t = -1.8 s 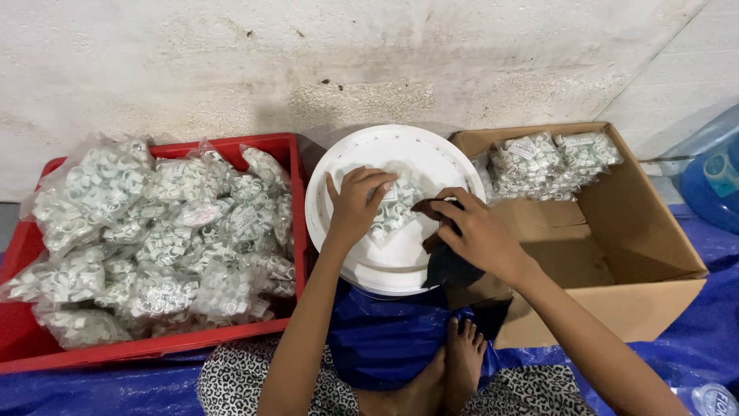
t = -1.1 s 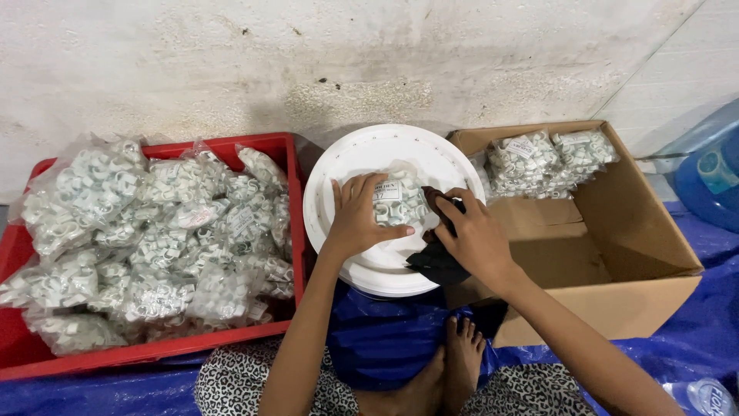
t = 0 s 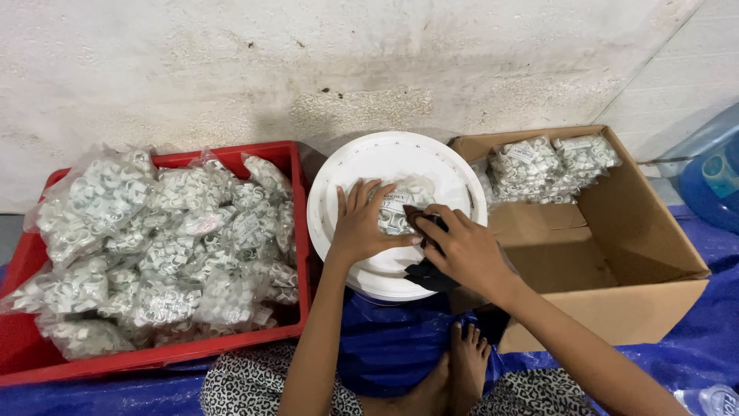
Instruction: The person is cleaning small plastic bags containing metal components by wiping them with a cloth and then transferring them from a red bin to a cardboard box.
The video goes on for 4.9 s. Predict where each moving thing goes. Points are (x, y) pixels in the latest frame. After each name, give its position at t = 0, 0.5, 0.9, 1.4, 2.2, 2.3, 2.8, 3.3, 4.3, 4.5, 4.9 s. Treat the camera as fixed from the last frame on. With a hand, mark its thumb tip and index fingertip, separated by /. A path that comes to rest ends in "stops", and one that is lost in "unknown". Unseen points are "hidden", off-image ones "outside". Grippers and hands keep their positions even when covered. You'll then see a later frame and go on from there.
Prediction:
black cloth: (430, 261) (428, 260) (441, 253) (448, 257) (456, 255) (459, 261) (446, 260) (437, 263) (423, 270) (439, 262) (427, 267)
left hand: (420, 245)/(395, 187) (421, 243)/(389, 181) (416, 247)/(393, 186) (417, 247)/(398, 190) (418, 246)/(398, 192) (418, 246)/(398, 193) (417, 253)/(398, 191) (414, 257)/(398, 189) (410, 242)/(383, 188) (411, 243)/(385, 183) (414, 242)/(372, 175)
right hand: (430, 239)/(418, 222) (430, 242)/(416, 227) (443, 226)/(431, 210) (442, 225)/(436, 208) (449, 226)/(435, 211) (449, 241)/(435, 223) (444, 231)/(432, 213) (443, 237)/(435, 219) (427, 245)/(418, 228) (446, 227)/(439, 209) (429, 236)/(422, 219)

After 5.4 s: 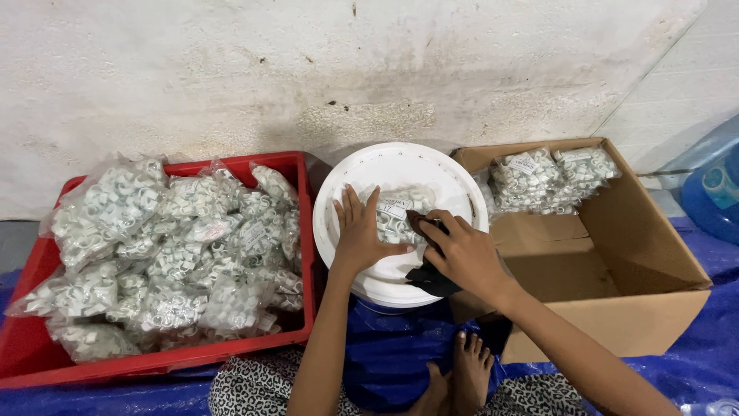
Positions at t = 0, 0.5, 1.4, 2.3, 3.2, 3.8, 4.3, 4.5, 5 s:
black cloth: (428, 268) (426, 270) (420, 275) (433, 273) (438, 269) (443, 264) (441, 261) (429, 269) (430, 269)
right hand: (431, 243)/(422, 226) (431, 253)/(421, 235) (426, 255)/(418, 235) (437, 247)/(426, 234) (443, 241)/(431, 223) (441, 232)/(431, 214) (445, 229)/(439, 209) (432, 245)/(421, 226) (433, 242)/(424, 224)

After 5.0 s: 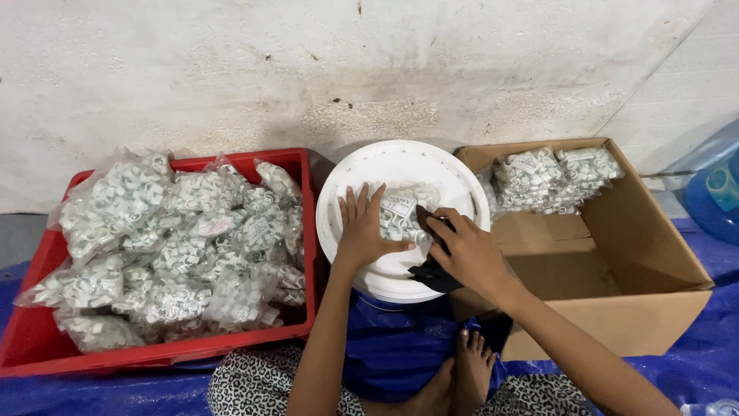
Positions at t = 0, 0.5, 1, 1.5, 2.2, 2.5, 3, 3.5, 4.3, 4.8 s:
black cloth: (433, 266) (432, 267) (432, 268) (426, 270) (421, 273) (430, 269) (440, 264) (444, 259) (435, 254) (438, 250)
right hand: (437, 239)/(427, 220) (437, 245)/(430, 225) (438, 244)/(432, 223) (433, 249)/(424, 232) (426, 259)/(418, 240) (435, 245)/(432, 226) (442, 235)/(434, 215) (446, 224)/(439, 205) (438, 222)/(424, 207) (440, 220)/(433, 201)

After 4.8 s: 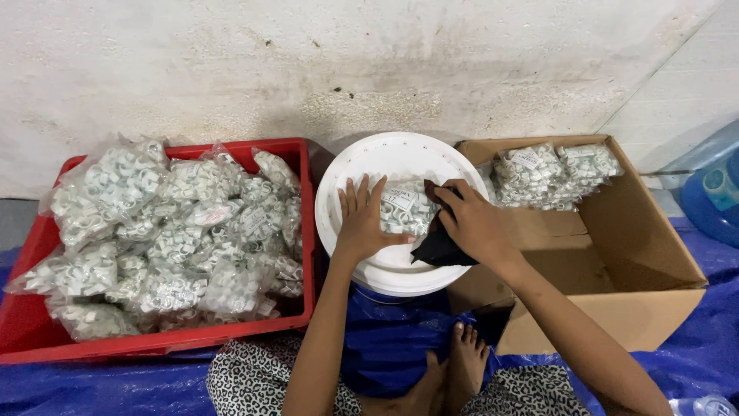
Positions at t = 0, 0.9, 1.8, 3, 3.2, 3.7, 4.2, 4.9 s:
black cloth: (440, 243) (424, 248) (431, 250) (430, 249) (433, 250) (437, 250) (445, 239) (460, 216)
left hand: (417, 243)/(386, 178) (417, 244)/(385, 177) (417, 242)/(386, 178) (417, 243)/(386, 176) (417, 242)/(385, 177) (418, 242)/(385, 178) (418, 241)/(382, 179) (415, 225)/(368, 169)
right hand: (444, 213)/(436, 194) (433, 238)/(424, 214) (441, 226)/(435, 205) (438, 228)/(431, 207) (444, 226)/(440, 204) (448, 236)/(445, 212) (447, 210)/(443, 187) (447, 196)/(448, 164)

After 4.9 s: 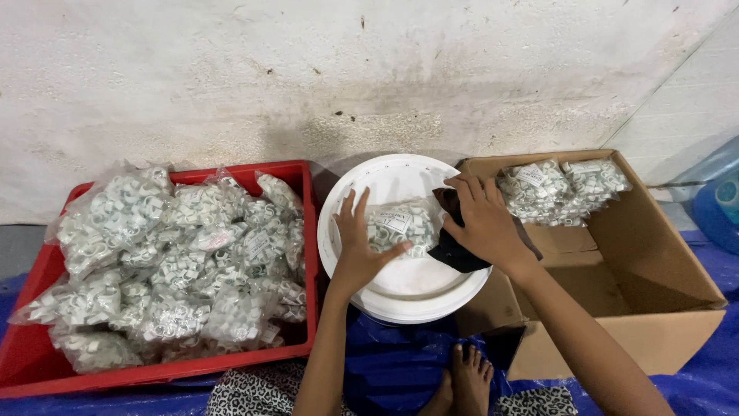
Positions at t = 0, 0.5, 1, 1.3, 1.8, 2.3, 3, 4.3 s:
black cloth: (460, 240) (485, 240) stops
clear labeled bag of clips: (402, 226) (404, 227) (478, 181) (527, 153) (445, 199) (424, 210) (426, 218) (473, 221)
left hand: (416, 247)/(369, 189) (385, 233)/(373, 213) (413, 179)/(409, 145) (458, 138)/(467, 106) (430, 176)/(432, 159) (429, 193)/(424, 174) (439, 205)/(426, 187) (486, 174)/(495, 168)
right hand: (448, 216)/(449, 183) (428, 216)/(425, 196) (456, 179)/(459, 152) (503, 155)/(514, 130) (451, 206)/(465, 190) (428, 217)/(443, 209) (424, 225)/(457, 203) (472, 208)/(473, 190)

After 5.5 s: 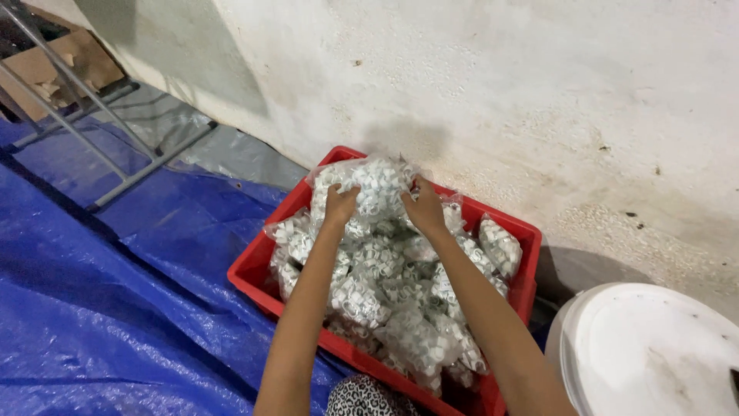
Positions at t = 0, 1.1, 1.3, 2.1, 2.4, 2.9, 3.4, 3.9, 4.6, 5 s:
black cloth: (734, 385) (734, 385) (488, 245) (473, 264) (473, 261) (469, 264) (462, 274) (448, 275) (448, 277) (440, 271)
clear labeled bag of clips: (372, 188) (424, 234) (418, 227) (450, 240) (452, 235) (453, 237) (452, 236) stops
left hand: (359, 184)/(339, 185) (407, 222)/(384, 199) (399, 220)/(369, 188) (450, 255)/(451, 219) (451, 254)/(432, 199) (450, 254)/(423, 200) (448, 268)/(419, 198) (443, 278)/(421, 199) (438, 278)/(420, 199) (433, 278)/(425, 198)
right hand: (402, 193)/(416, 178) (460, 273)/(451, 254) (487, 226)/(495, 214) (472, 238)/(468, 216) (480, 241)/(473, 221) (480, 244)/(479, 223) (471, 260)/(469, 242) (458, 262)/(456, 246) (465, 261)/(465, 241) (448, 271)/(442, 250)

